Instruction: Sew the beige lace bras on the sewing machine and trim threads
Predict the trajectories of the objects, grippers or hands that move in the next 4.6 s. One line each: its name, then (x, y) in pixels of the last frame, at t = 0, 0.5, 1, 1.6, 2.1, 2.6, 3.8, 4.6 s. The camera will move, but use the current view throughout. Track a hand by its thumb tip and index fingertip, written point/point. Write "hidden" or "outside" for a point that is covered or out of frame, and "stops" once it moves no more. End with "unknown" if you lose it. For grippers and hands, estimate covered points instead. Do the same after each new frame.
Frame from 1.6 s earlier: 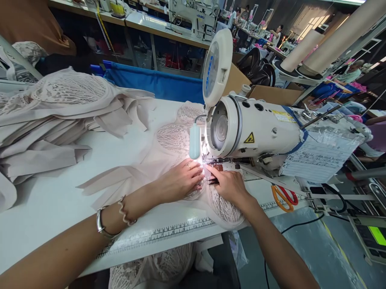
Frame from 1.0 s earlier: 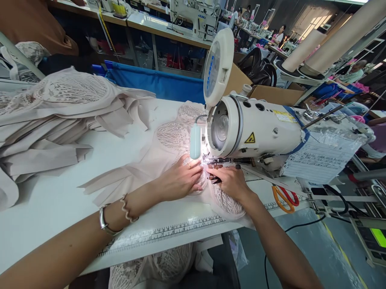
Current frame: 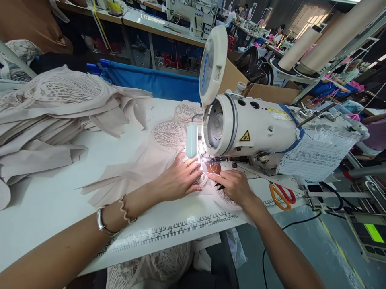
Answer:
beige lace bra: (177, 126) (177, 126) (174, 125) (118, 115) (114, 114) (118, 267) outside hidden
beige lace bra: (204, 180) (203, 176) (203, 173) stops
thread snips with black blades: (220, 185) (216, 178) (224, 168) (168, 185) (168, 147) (177, 214) (235, 272) outside
left hand: (204, 187)/(201, 174) (201, 180)/(200, 171) (186, 147)/(186, 144) (48, 73)/(102, 79) (35, 62)/(92, 76) (118, 246)/(133, 223) outside (197, 258)/(188, 247)
right hand: (225, 176)/(208, 175) (221, 171)/(206, 169) (222, 167)/(219, 163) (169, 166)/(165, 191) (171, 133)/(170, 143) (162, 208)/(167, 219) outside/(233, 281) outside

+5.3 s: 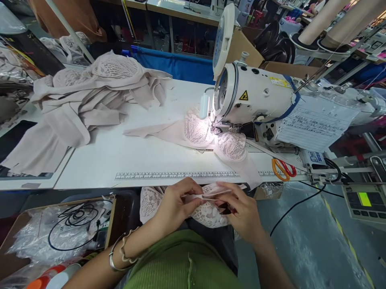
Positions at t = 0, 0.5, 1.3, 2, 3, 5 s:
beige lace bra: (208, 207) (196, 200) (197, 201) (210, 204) (209, 207) (170, 205)
thread snips with black blades: (227, 207) (246, 201) (249, 196) (238, 199) (245, 189) (207, 196)
left hand: (202, 195)/(201, 197) (185, 185)/(186, 184) (186, 185)/(185, 186) (210, 196)/(205, 205) (221, 195)/(219, 201) (159, 200)/(152, 209)
right hand: (222, 200)/(215, 204) (232, 195)/(234, 201) (233, 193)/(237, 199) (223, 199)/(227, 200) (237, 185)/(229, 195) (206, 197)/(206, 197)

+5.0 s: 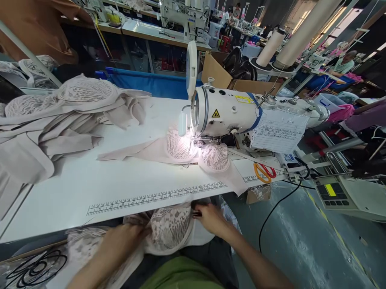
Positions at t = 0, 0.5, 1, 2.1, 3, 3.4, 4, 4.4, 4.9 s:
beige lace bra: (195, 153) (195, 153) (196, 153) (192, 153) (192, 153) (188, 153) (187, 155) (185, 153) (181, 151)
thread snips with black blades: (197, 212) (204, 216) (214, 150) (207, 155) (207, 157) (205, 157) (208, 158) (205, 160) (205, 162)
left hand: (145, 228)/(137, 240) (186, 196)/(190, 194) (188, 158)/(190, 160) (182, 148)/(190, 151) (185, 154)/(195, 149) (179, 146)/(193, 145) (192, 157)/(191, 164) (192, 154)/(194, 157) (187, 150)/(191, 155)
right hand: (196, 214)/(196, 214) (199, 200)/(198, 202) (211, 146)/(210, 146) (206, 154)/(205, 156) (210, 155)/(198, 150) (211, 156)/(198, 150) (211, 157)/(199, 152) (209, 153)/(196, 152) (205, 152)/(194, 154)

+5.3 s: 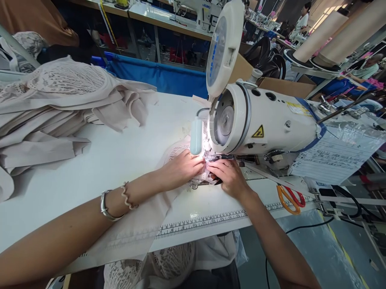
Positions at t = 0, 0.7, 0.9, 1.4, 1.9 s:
beige lace bra: (189, 165) (188, 165) (187, 164) (186, 160) (186, 156)
left hand: (199, 165)/(201, 171) (201, 172)/(198, 178) (197, 172)/(197, 178) (201, 171)/(193, 171) (199, 174)/(209, 177)
right hand: (219, 170)/(205, 169) (220, 171)/(207, 174) (217, 173)/(209, 178) (219, 172)/(208, 176) (217, 172)/(213, 179)

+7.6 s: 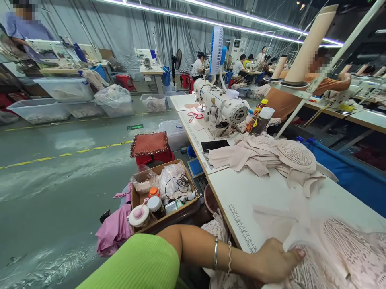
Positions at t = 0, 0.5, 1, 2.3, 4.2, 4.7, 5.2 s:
beige lace bra: (359, 245) (341, 265) outside stops
beige lace bra: (314, 269) outside outside outside outside outside outside
left hand: (304, 250)/(291, 267) (294, 213)/(299, 192) outside outside unknown

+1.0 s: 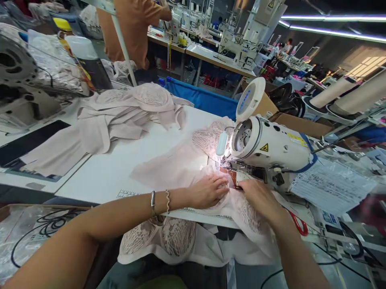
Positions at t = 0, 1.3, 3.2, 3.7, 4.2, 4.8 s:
beige lace bra: (230, 204) (221, 203) (218, 196) (218, 201) (218, 192) (218, 186)
thread snips with black blades: (240, 188) (223, 179) (221, 175) (229, 202) (227, 186) (228, 183)
left hand: (221, 201)/(229, 191) (218, 186)/(215, 181) unknown
right hand: (241, 189)/(238, 193) (226, 174)/(221, 169) (226, 173)/(222, 175) (227, 193)/(228, 203) (233, 187)/(222, 171) (234, 183)/(222, 170)

